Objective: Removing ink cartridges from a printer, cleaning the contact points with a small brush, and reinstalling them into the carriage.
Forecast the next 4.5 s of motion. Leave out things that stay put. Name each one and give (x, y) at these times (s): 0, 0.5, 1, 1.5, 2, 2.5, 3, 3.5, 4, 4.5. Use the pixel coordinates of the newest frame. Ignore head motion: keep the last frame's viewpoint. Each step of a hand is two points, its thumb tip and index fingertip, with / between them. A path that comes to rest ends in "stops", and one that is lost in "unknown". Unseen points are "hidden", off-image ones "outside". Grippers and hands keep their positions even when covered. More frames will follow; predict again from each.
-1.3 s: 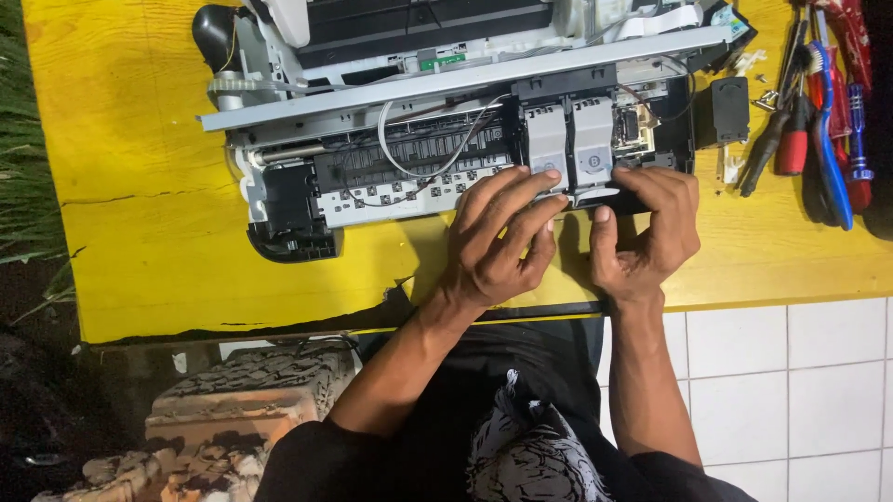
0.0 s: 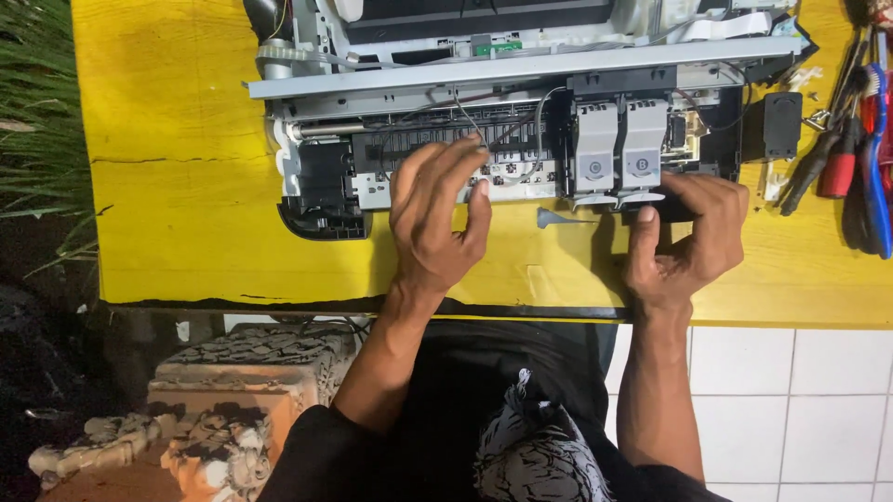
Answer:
gray ink cartridge carriage: (618, 145) (618, 145) (618, 145) (618, 145) (618, 145) (620, 144) (530, 155) (417, 161) stops
left hand: (482, 179)/(482, 154) (448, 75)/(409, 51) (438, 86)/(431, 59) (408, 82)/(428, 57) (410, 187)/(401, 163) (403, 175)/(378, 173) (352, 149)/(333, 133) (317, 159)/(314, 144) (478, 154)/(473, 131) (501, 152)/(573, 95)
right hand: (652, 205)/(664, 180) (648, 205)/(663, 180) (654, 207)/(664, 182) (640, 209)/(673, 160) (616, 200)/(661, 152) (610, 206)/(659, 152) (537, 206)/(582, 161) (446, 216)/(475, 167) (500, 215)/(500, 170) (570, 113)/(579, 91)

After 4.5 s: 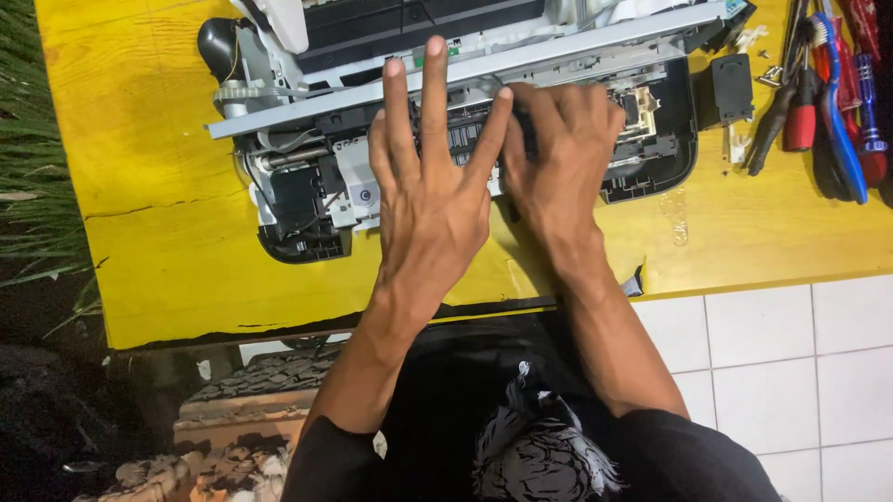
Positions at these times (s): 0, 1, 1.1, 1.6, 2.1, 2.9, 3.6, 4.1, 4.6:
left hand: (451, 153)/(503, 89) (471, 96)/(440, 20) (465, 100)/(453, 87) (458, 78)/outside (461, 87)/outside (550, 88)/(543, 2) (436, 188)/(319, 124) (415, 227)/(312, 187) (297, 195)/(260, 132)
right hand: (513, 106)/(517, 84) (589, 90)/(604, 67) (590, 83)/(599, 67) (621, 64)/(604, 86) (609, 65)/(599, 81) (732, 21)/outside (694, 30)/(708, 15) (705, 44)/(703, 10) (700, 113)/(707, 94)

